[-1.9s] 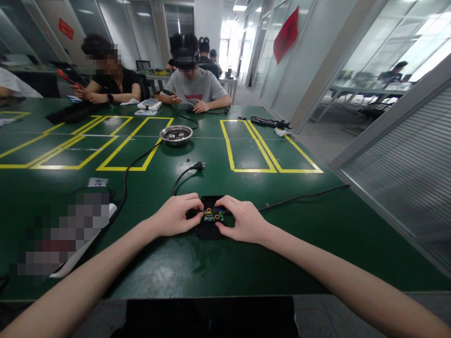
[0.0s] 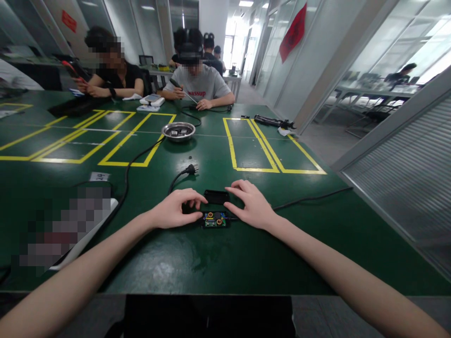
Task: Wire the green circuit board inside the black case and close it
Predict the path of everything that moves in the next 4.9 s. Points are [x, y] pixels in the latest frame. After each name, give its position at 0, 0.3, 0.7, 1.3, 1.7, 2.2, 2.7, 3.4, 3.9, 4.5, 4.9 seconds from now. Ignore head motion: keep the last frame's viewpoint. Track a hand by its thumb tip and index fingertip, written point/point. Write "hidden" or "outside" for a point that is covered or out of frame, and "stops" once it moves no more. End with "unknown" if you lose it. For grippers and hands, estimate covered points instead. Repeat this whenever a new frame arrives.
black case base: [215, 226] [215, 226] [215, 226] [215, 226] [215, 226] [215, 226] [217, 227] [217, 228] [216, 227] [217, 220] [222, 220]
black case lid: [216, 197] [217, 202] [215, 204] [215, 205] [216, 207] [216, 206] [215, 218] [217, 221] [216, 221] [217, 215] [222, 215]
left hand: [201, 213]/[206, 206] [202, 205]/[206, 196] [203, 205]/[205, 202] [203, 208]/[205, 204] [203, 210]/[205, 205] [203, 210]/[205, 206] [203, 213]/[203, 213] [217, 234]/[199, 225] [219, 236]/[200, 226] [218, 225]/[202, 221] [215, 224]/[223, 204]
right hand: [226, 202]/[225, 195] [226, 211]/[224, 199] [225, 212]/[223, 201] [227, 213]/[223, 201] [227, 210]/[223, 202] [227, 211]/[223, 204] [226, 219]/[226, 216] [222, 234]/[222, 221] [218, 231]/[222, 224] [219, 224]/[219, 216] [223, 206]/[233, 203]

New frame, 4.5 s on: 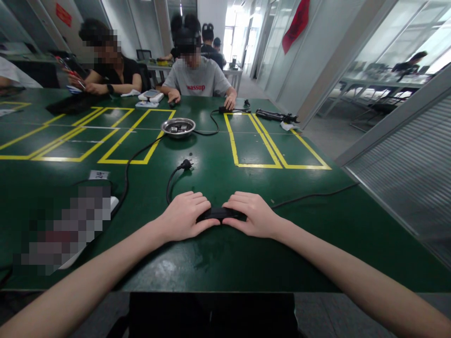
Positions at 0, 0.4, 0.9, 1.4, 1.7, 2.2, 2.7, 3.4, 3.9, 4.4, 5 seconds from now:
green circuit board with black cables: hidden hidden hidden hidden hidden hidden hidden [294, 164] [301, 163] [286, 164] [225, 217]
black case base: [218, 218] [224, 218] [217, 215] [221, 216] [226, 229] [282, 153] [282, 162] [297, 169] [301, 166] [282, 168] [221, 245]
black case lid: [218, 212] [224, 213] [218, 209] [220, 210] [225, 224] [283, 148] [282, 158] [304, 160] [303, 159] [280, 163] [230, 212]
left hand: [220, 222]/[204, 218] [217, 221]/[225, 201] [219, 220]/[215, 206] [219, 221]/[213, 213] [223, 234]/[215, 223] [215, 224]/[220, 215] [214, 219]/[217, 217] [213, 218]/[216, 217] [215, 226]/[216, 220] [215, 223]/[216, 220] [222, 239]/[230, 202]
right hand: [221, 221]/[221, 213] [224, 203]/[235, 200] [223, 218]/[217, 208] [223, 222]/[222, 211] [232, 235]/[228, 222] [280, 150]/[288, 154] [279, 164]/[283, 163] [309, 156]/[304, 159] [292, 165]/[301, 158] [279, 170]/[282, 165] [224, 226]/[217, 216]

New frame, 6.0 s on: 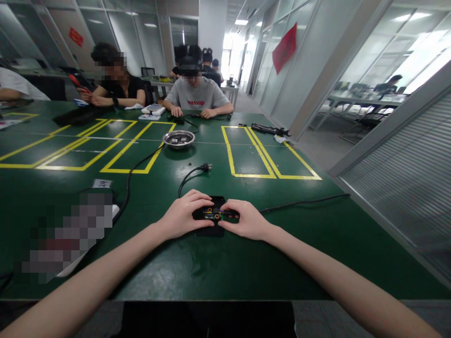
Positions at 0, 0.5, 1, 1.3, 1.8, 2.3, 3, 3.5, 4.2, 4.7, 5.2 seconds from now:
green circuit board with black cables: [214, 214] [214, 214] [212, 224] [211, 223] stops
left hand: [211, 220]/[212, 208] [201, 213]/[201, 214] [199, 227]/[199, 230] [198, 224]/[199, 228] [197, 223]/[198, 227] [196, 223]/[196, 226] [192, 220]/[197, 222] [193, 221]/[198, 222] [195, 220]/[195, 218] [198, 205]/[198, 208] [201, 205]/[196, 208]
right hand: [219, 222]/[220, 216] [223, 220]/[223, 216] [221, 225]/[224, 228] [222, 226]/[220, 227] [223, 225]/[220, 224] [224, 225]/[221, 224] [227, 220]/[224, 221] [226, 220]/[224, 222] [226, 219]/[224, 221] [224, 208]/[223, 207] [224, 204]/[223, 206]

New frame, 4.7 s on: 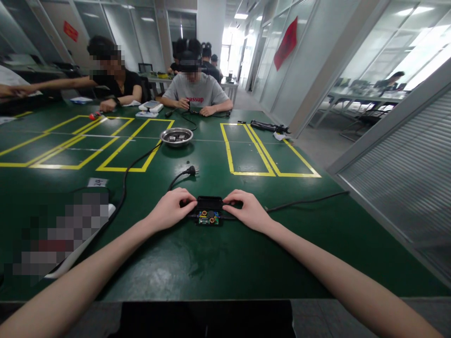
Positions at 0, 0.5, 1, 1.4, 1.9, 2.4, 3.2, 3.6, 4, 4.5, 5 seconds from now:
black case base: [208, 223] [208, 223] [208, 223] [208, 223] [209, 224] [209, 224] [211, 229] [209, 228] [223, 226] [217, 223] [218, 228]
black case lid: [209, 203] [210, 203] [209, 204] [209, 211] [209, 216] [209, 215] [211, 223] [209, 221] [223, 219] [217, 217] [218, 223]
left hand: [196, 203]/[196, 207] [199, 204]/[194, 207] [198, 205]/[193, 208] [193, 208]/[191, 213] [194, 215]/[191, 218] [194, 215]/[193, 216] [211, 234]/[198, 228] [213, 234]/[204, 222] [218, 228]/[222, 210] [214, 226]/[214, 215] [214, 230]/[211, 222]
right hand: [223, 206]/[221, 206] [223, 203]/[222, 205] [223, 203]/[223, 206] [220, 215]/[225, 215] [220, 226]/[226, 225] [217, 223]/[218, 212] [212, 233]/[212, 223] [215, 229]/[210, 216] [223, 205]/[220, 210] [218, 229]/[217, 214] [220, 233]/[218, 221]

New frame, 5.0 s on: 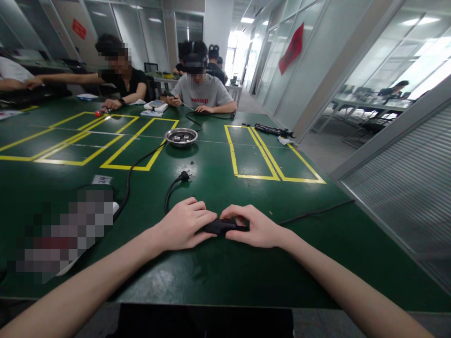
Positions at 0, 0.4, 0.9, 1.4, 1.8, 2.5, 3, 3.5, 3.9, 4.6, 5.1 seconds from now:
green circuit board with black cables: hidden hidden hidden hidden [293, 175] [302, 173] [280, 179] [226, 236] [226, 213] [215, 216] [214, 211]
black case base: [221, 231] [228, 220] [300, 166] [304, 175] [296, 180] [299, 177] [275, 182] [225, 248] [222, 243] [217, 232] [217, 224]
black case lid: [221, 225] [228, 216] [301, 161] [304, 171] [302, 172] [294, 172] [272, 177] [226, 224] [222, 216] [217, 202] [214, 197]
left hand: [218, 233]/[214, 224] [216, 227]/[226, 209] [214, 230]/[218, 227] [214, 231]/[215, 230] [213, 231]/[215, 230] [213, 233]/[219, 227] [213, 233]/[218, 228] [217, 245]/[217, 228] [210, 233]/[223, 207] [207, 222]/[217, 212] [200, 210]/[201, 209]
right hand: [224, 236]/[221, 224] [231, 220]/[234, 213] [296, 163]/[305, 168] [295, 174]/[304, 173] [304, 172]/[300, 175] [292, 176]/[300, 172] [273, 183]/[274, 178] [223, 247]/[214, 233] [227, 220]/[237, 213] [222, 222]/[226, 218] [221, 217]/[221, 206]

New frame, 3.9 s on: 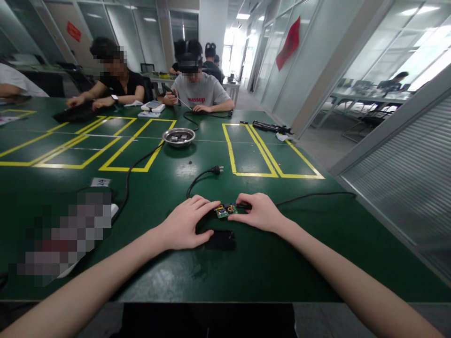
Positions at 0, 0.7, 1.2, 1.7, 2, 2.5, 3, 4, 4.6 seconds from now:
green circuit board with black cables: [225, 211] [214, 214] [213, 210] [213, 204] [216, 216] [213, 214] stops
black case base: [221, 241] [215, 231] [215, 222] [215, 222] [215, 222] [215, 222] [215, 222] [215, 218] [215, 217]
black case lid: [221, 214] [216, 201] [213, 196] stops
left hand: [210, 231]/[222, 205] [207, 221]/[216, 210] [199, 209]/[201, 209] [199, 204]/[200, 204] [198, 215]/[199, 216] [197, 216]/[196, 219] [199, 213]/[198, 220] [200, 212]/[198, 218] [200, 210]/[201, 215]
right hand: [226, 219]/[236, 212] [221, 220]/[225, 216] [221, 215]/[220, 205] [231, 205]/[226, 202] [236, 215]/[232, 217] [233, 214]/[228, 214] [230, 215]/[232, 218] stops

